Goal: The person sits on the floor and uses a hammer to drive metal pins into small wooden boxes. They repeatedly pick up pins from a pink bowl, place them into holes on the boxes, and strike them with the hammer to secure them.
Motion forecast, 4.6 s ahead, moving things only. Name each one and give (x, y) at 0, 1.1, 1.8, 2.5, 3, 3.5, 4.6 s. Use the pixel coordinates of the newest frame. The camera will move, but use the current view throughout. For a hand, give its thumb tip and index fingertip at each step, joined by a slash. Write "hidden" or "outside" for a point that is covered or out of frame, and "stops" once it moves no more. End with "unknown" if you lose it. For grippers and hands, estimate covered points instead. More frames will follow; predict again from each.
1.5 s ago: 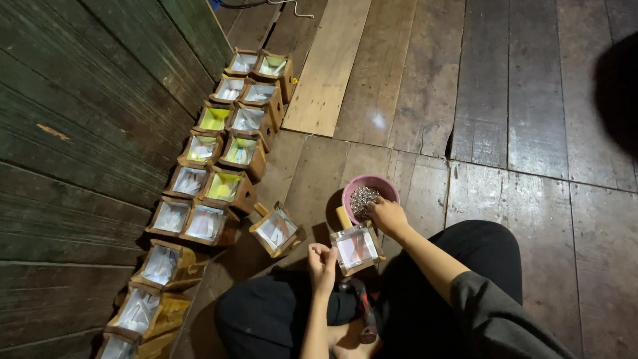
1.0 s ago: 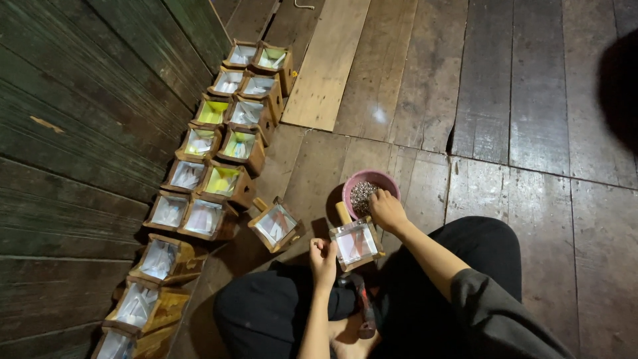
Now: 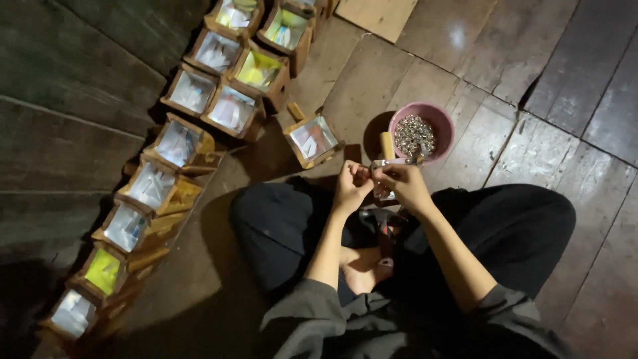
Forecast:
claw hammer with red and black handle: (385, 239) (385, 239) (398, 246) (428, 214) (395, 200) (407, 200) (393, 196)
left hand: (372, 182)/(357, 176) (372, 182)/(357, 177) (397, 213)/(364, 181) (392, 204)/(365, 179) stops
right hand: (376, 176)/(375, 176) (398, 189)/(399, 203) (379, 243)/(383, 242) (422, 242)/(428, 212) (397, 223)/(396, 194) (406, 223)/(406, 202) (397, 221)/(399, 204)

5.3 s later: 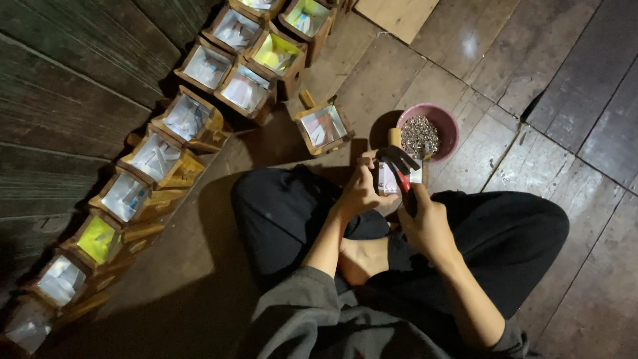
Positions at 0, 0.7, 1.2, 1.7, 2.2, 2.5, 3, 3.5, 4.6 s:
claw hammer with red and black handle: (404, 182) (395, 188) (410, 184) (401, 188) (445, 224) (460, 231) (413, 224) (396, 230) (394, 231)
left hand: (396, 198)/(374, 168) (393, 198)/(380, 147) (397, 199)/(373, 170) (398, 198)/(380, 149) (393, 185)/(377, 163) (382, 165)/(371, 162) (388, 167)/(385, 165) (395, 173)/(400, 163) (397, 172)/(399, 162)
right hand: (403, 210)/(407, 194) (397, 217)/(402, 205) (407, 215)/(412, 196) (403, 215)/(409, 202) (435, 255)/(437, 244) (448, 260)/(451, 254) (404, 228)/(402, 231) (380, 240)/(387, 240) (387, 235)/(395, 231)

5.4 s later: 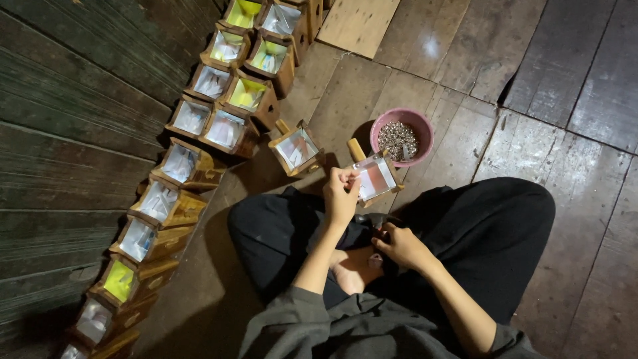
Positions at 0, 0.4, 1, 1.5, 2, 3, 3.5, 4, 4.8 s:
thin metal strip: hidden (361, 179) (375, 178) (380, 196) (378, 197) (377, 195) (378, 196) (377, 197) (378, 186)
left hand: (358, 180)/(347, 179) (368, 182)/(349, 185) (366, 185)/(346, 198) (375, 200)/(373, 203) (375, 201)/(362, 210) (376, 201)/(370, 198) (379, 199)/(372, 202) (376, 199)/(373, 195) (386, 191)/(374, 184)
right hand: (372, 241)/(379, 234) (392, 198)/(394, 186) (388, 180)/(387, 170) (390, 192)/(388, 190) (387, 195)/(387, 189) (390, 191)/(393, 187) (392, 190)/(394, 187) (391, 192)/(392, 187) (383, 174)/(389, 164)

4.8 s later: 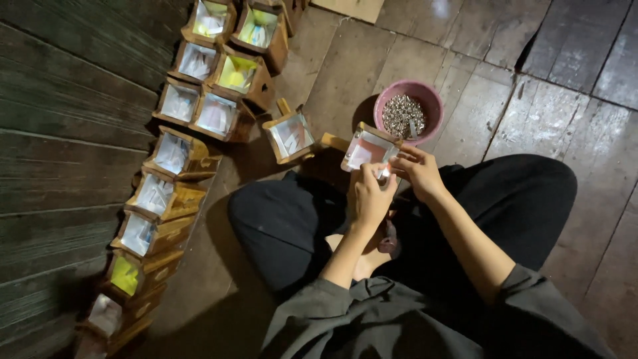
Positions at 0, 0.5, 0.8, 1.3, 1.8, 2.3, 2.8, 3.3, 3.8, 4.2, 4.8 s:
claw hammer with red and black handle: (390, 225) (390, 225) (390, 225) (390, 225) (390, 225) (390, 225) (390, 225) (388, 223) (423, 179) (466, 161) (430, 160)
thin metal strip: (385, 171) (385, 157) (388, 155) (389, 152) (391, 150) (392, 149) (393, 149) (393, 155) (395, 153) hidden hidden
left hand: (393, 175)/(380, 169) (373, 146)/(382, 148) (390, 130)/(393, 129) (390, 130)/(392, 128) (392, 132)/(392, 128) (395, 139)/(393, 134) (396, 140)/(395, 137) (397, 141)/(397, 138) (398, 143)/(399, 140) (390, 141)/(401, 139) (395, 145)/(396, 143)
right hand: (389, 156)/(395, 144) (387, 151)/(394, 136) (390, 153)/(396, 134) (392, 152)/(397, 142) (392, 152)/(398, 142) (393, 152)/(404, 143) (393, 151)/(404, 145) (380, 212)/(395, 212) (418, 200)/(427, 196) (452, 191)/(462, 155) (427, 186)/(433, 157)

